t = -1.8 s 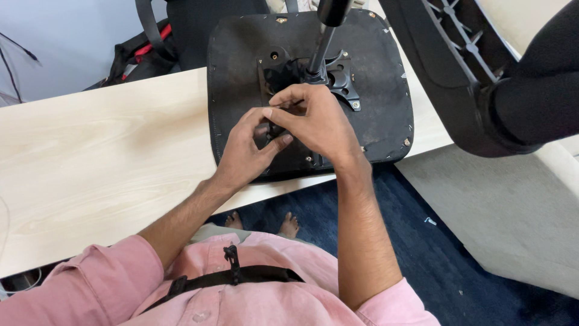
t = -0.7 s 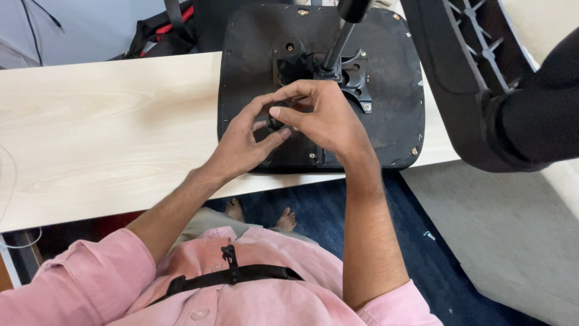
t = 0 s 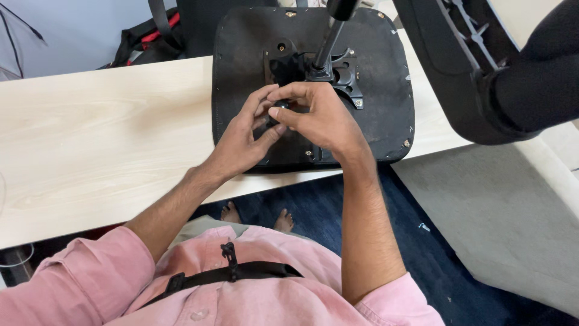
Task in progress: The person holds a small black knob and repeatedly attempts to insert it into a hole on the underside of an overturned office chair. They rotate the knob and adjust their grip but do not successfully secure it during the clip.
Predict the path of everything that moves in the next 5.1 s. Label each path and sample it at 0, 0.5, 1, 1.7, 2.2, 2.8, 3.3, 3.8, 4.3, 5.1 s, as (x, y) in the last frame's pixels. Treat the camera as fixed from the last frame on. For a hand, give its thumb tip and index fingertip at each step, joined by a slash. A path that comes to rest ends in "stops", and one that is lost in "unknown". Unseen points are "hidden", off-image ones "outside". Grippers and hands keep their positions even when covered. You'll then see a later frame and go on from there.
right hand: (271, 112)/(267, 97) (269, 113)/(274, 100) (272, 115)/(270, 92) (271, 116)/(275, 97) (269, 106)/(268, 94) (270, 107)/(275, 100) (263, 113)/(258, 90) (272, 107)/(275, 96) (277, 101)/(283, 94) (281, 100)/(280, 90)

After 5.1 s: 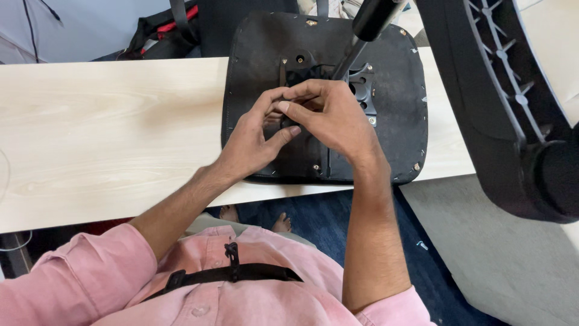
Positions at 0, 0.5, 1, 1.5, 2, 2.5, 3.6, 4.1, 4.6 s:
left hand: (297, 132)/(290, 91) (296, 125)/(290, 81) (300, 135)/(289, 89) (298, 129)/(293, 87) (304, 131)/(298, 82) (305, 135)/(292, 88) (308, 137)/(298, 90) (307, 132)/(300, 90) (300, 125)/(296, 79)
right hand: (283, 106)/(284, 96) (285, 108)/(285, 97) (287, 108)/(289, 99) (290, 109)/(297, 96) (292, 108)/(293, 97) (292, 106)/(296, 100) (290, 110)/(294, 102) (292, 111)/(295, 100) (294, 112)/(293, 97)

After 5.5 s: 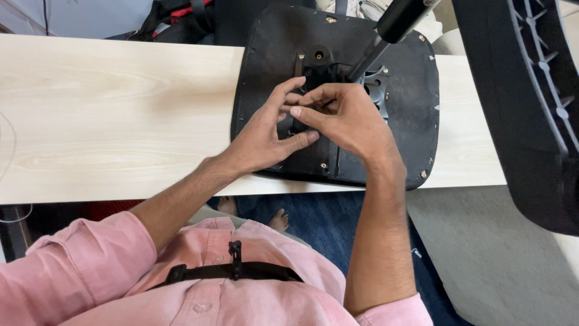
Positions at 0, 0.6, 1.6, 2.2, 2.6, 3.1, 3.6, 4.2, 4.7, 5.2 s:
small black knob: (301, 118) (302, 105) (304, 109) (303, 118) (304, 112) (304, 114) (303, 111) (304, 115) (306, 108) (306, 114)
left hand: (313, 136)/(303, 78) (304, 125)/(299, 74) (308, 126)/(300, 78) (314, 136)/(296, 73) (311, 134)/(303, 80) (310, 130)/(301, 84) (309, 128)/(307, 84) (312, 133)/(303, 84) (311, 126)/(309, 86) (311, 132)/(311, 76)
right hand: (295, 113)/(301, 104) (297, 111)/(297, 93) (298, 113)/(300, 97) (297, 115)/(301, 99) (301, 112)/(304, 95) (300, 112)/(306, 104) (297, 112)/(299, 98) (299, 111)/(304, 103) (299, 110)/(303, 95) (300, 113)/(295, 98)

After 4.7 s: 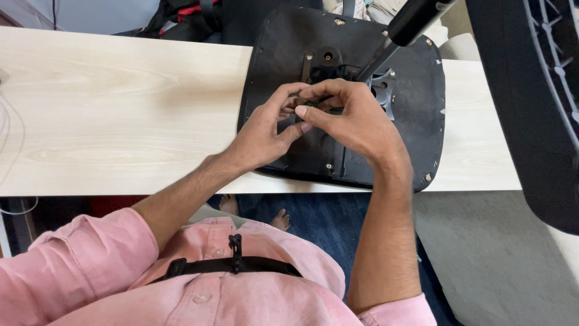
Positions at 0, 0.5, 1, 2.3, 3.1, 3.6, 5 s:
left hand: (312, 127)/(311, 87) (312, 133)/(312, 78) (313, 135)/(304, 86) (316, 134)/(308, 88) (311, 130)/(307, 86) (312, 126)/(314, 82) (318, 142)/(307, 90)
right hand: (300, 111)/(304, 96) (301, 114)/(296, 99) (300, 112)/(308, 101) (299, 112)/(305, 107) (300, 115)/(307, 103) (296, 117)/(302, 97) (307, 112)/(313, 108)

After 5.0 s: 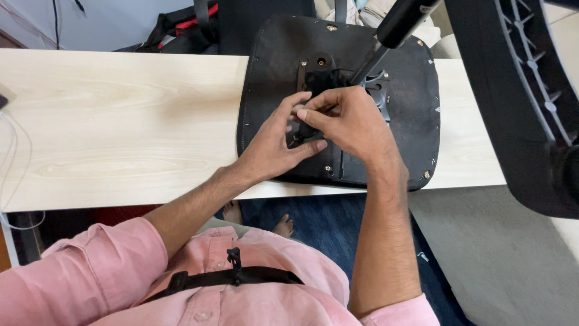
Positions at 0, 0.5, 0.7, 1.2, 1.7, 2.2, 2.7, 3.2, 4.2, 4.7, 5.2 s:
small black knob: (307, 125) (309, 118) (304, 123) (290, 135) (280, 127) (275, 127) (277, 126) (277, 129) (281, 139) (280, 135) (286, 127)
left hand: (318, 147)/(305, 96) (306, 137)/(305, 107) (307, 149)/(305, 115) (301, 147)/(299, 127) (288, 151)/(284, 129) (279, 145)/(278, 126) (277, 155)/(281, 128) (278, 151)/(277, 131) (284, 153)/(288, 123) (289, 153)/(286, 117) (288, 146)/(290, 111)
right hand: (306, 118)/(312, 114) (295, 126)/(306, 110) (300, 131)/(306, 115) (285, 129)/(292, 124) (271, 136)/(273, 122) (263, 137)/(258, 112) (267, 138)/(266, 123) (268, 141)/(277, 128) (273, 129)/(273, 119) (277, 129)/(282, 125) (272, 129)/(279, 118)

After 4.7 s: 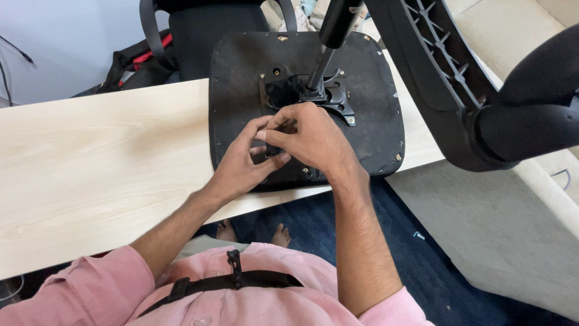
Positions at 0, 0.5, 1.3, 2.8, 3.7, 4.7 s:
small black knob: (272, 143) (277, 134) (277, 137) (276, 137) (282, 143) (288, 130)
left hand: (284, 158)/(274, 124) (281, 152)/(278, 118) (283, 152)/(281, 116) (284, 151)/(280, 114) (292, 161)/(280, 114) (291, 149)/(290, 123)
right hand: (269, 138)/(273, 133) (263, 138)/(269, 126) (269, 138)/(268, 127) (275, 134)/(273, 125) (279, 142)/(281, 131) (275, 139)/(273, 119)

